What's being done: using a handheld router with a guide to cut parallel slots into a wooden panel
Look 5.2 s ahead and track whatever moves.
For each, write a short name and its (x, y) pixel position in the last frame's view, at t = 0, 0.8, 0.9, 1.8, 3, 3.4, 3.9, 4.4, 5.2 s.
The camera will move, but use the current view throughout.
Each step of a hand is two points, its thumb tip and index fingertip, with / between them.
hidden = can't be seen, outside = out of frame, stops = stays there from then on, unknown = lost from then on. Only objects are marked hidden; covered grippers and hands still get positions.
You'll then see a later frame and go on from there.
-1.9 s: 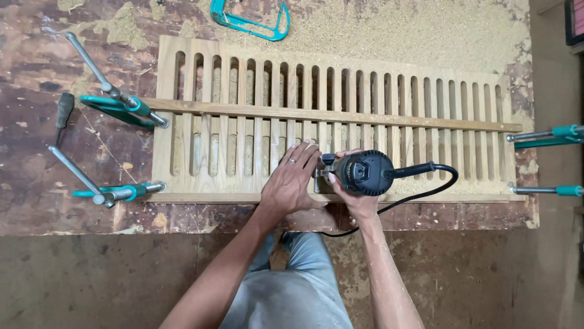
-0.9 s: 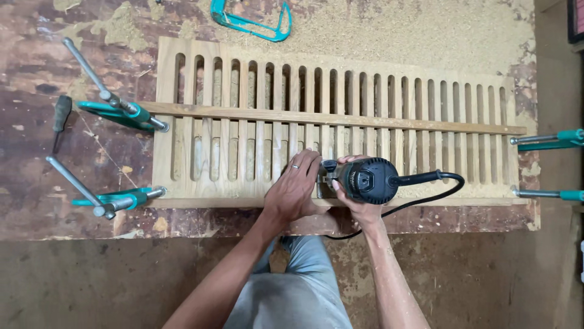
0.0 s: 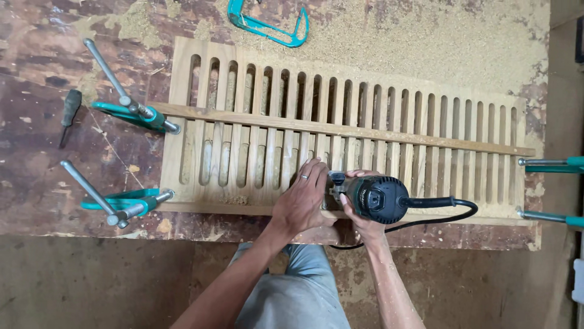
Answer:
black and teal corded trim router: (374, 198) (374, 175) (374, 169) (373, 183) (379, 150) (375, 189) (374, 202) (373, 182) (377, 150)
left hand: (333, 223)/(328, 172) (336, 225)/(324, 167) (335, 226)/(325, 165) (337, 222)/(323, 174) (348, 225)/(334, 157) (328, 240)/(330, 177) (324, 223)/(324, 181) (333, 210)/(336, 170) (336, 174)/(332, 156)
right hand: (336, 191)/(353, 178) (337, 175)/(355, 161) (336, 168)/(353, 155) (338, 179)/(354, 166) (341, 157)/(361, 139) (340, 190)/(358, 174) (339, 195)/(355, 178) (343, 183)/(361, 160) (343, 159)/(363, 135)

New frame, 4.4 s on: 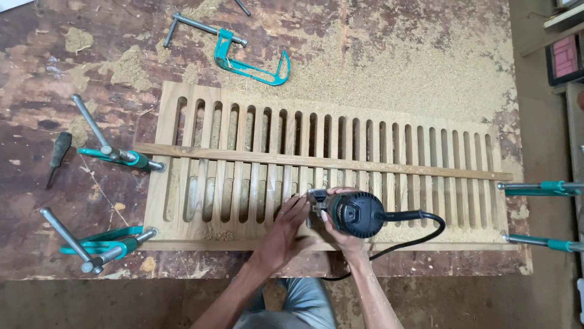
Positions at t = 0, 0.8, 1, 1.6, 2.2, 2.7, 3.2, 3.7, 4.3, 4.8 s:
black and teal corded trim router: (353, 213) (355, 182) (354, 185) (354, 231) (354, 200) (357, 179) (350, 204) (348, 223) (351, 200) (352, 176)
left hand: (314, 242)/(316, 202) (320, 205)/(316, 186) (327, 210)/(319, 190) (312, 229)/(311, 215) (311, 221)/(312, 200) (321, 205)/(316, 194) (323, 243)/(318, 219) (318, 259)/(296, 214) (267, 242)/(266, 192) (317, 251)/(297, 190)
right hand: (324, 214)/(340, 191) (323, 191)/(341, 168) (328, 191)/(340, 179) (324, 214)/(339, 191) (320, 199)/(337, 181) (323, 192)/(338, 170) (323, 214)/(337, 198) (322, 227)/(332, 218) (321, 207)/(333, 193) (320, 187)/(333, 171)

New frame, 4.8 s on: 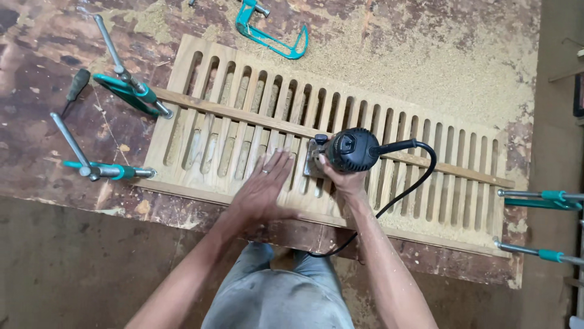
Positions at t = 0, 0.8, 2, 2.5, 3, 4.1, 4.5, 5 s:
black and teal corded trim router: (349, 151) (349, 172) (352, 138) (350, 129) (360, 135) (368, 174) (367, 173) (365, 167)
left hand: (303, 220)/(294, 160) (315, 220)/(308, 184) (312, 190)/(313, 172) (317, 185)/(312, 172) (333, 192)/(327, 182) (327, 206)/(327, 185) (326, 201)/(325, 179) (322, 196)/(324, 170)
right hand: (316, 158)/(331, 144) (316, 175)/(335, 165) (326, 143)/(348, 130) (317, 117)/(343, 117) (339, 129)/(350, 128) (339, 173)/(349, 165) (336, 170)/(349, 163) (333, 165)/(350, 156)

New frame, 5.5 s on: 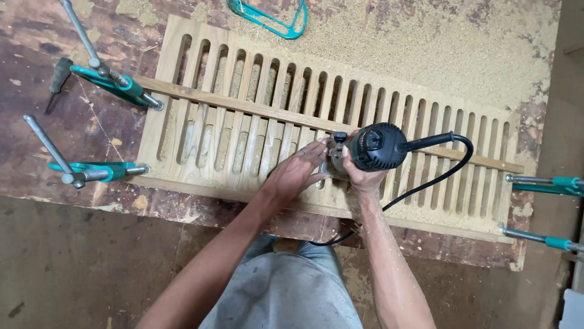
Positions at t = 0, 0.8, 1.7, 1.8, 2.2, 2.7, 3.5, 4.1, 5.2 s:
black and teal corded trim router: (372, 148) (374, 144) (379, 151) (380, 150) (377, 149) (374, 158) (375, 152) (371, 171) (371, 169)
left hand: (326, 177)/(325, 153) (331, 174)/(327, 149) (331, 172)/(332, 151) (330, 173)/(332, 152) (331, 174)/(331, 153) (330, 182)/(329, 159) (332, 175)/(332, 151) (331, 224)/(325, 167) (368, 258)/(355, 247)
right hand: (339, 145)/(354, 137) (340, 141)/(354, 131) (344, 146)/(363, 133) (345, 147)/(361, 134) (336, 144)/(365, 129) (345, 161)/(371, 145) (342, 153)/(359, 138) (335, 171)/(353, 159) (338, 173)/(351, 160)

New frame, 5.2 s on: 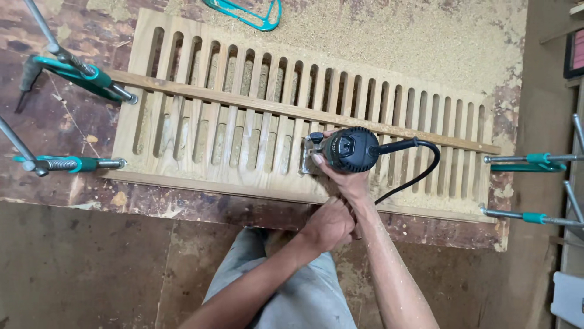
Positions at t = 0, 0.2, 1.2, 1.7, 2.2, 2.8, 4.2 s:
black and teal corded trim router: (346, 151) (345, 152) (346, 160) (347, 163) (345, 174) (348, 157) (345, 169)
left hand: (351, 244)/(339, 233) (299, 215)/(303, 200) (316, 225)/(326, 200) (239, 202)/(227, 185) (237, 199)/(228, 185) (310, 212)/(307, 144) (304, 209)/(309, 150)
right hand: (314, 157)/(326, 143) (313, 157)/(325, 145) (313, 164)/(325, 150) (314, 169)/(326, 155) (313, 176)/(325, 162) (312, 163)/(329, 149) (313, 171)/(325, 157)

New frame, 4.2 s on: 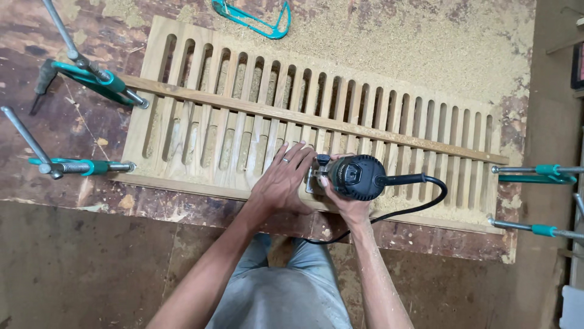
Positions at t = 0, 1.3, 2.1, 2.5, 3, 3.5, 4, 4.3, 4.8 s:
black and teal corded trim router: (352, 177) (347, 186) (348, 185) (349, 182) (353, 167) (351, 158) (353, 166) (356, 155) (355, 141)
right hand: (320, 178)/(332, 165) (314, 184)/(330, 168) (311, 187)/(331, 168) (310, 183)/(331, 164) (319, 180)/(338, 163) (316, 167)/(333, 149) (316, 175)/(339, 155) (325, 167)/(347, 149) (315, 151)/(336, 129)

